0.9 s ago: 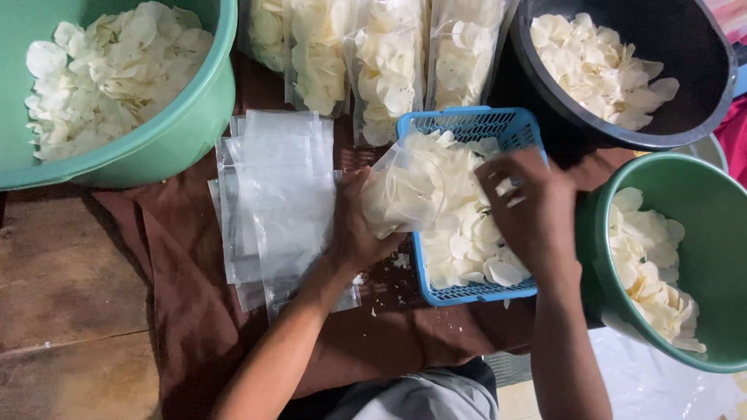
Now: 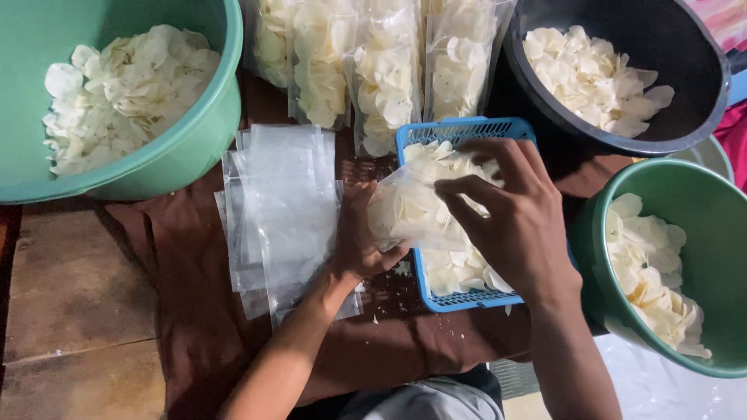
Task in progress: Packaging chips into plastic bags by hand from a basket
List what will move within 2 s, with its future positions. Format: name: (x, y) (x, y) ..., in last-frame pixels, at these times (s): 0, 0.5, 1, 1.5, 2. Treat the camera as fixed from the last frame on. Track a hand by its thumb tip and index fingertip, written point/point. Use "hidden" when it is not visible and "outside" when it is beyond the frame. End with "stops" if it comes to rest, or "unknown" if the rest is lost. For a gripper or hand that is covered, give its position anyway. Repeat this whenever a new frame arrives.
right hand: (444, 192)/(444, 187) (430, 192)/(421, 184) (444, 219)/(447, 222) (498, 189)/(498, 175) (420, 184)/(414, 175)

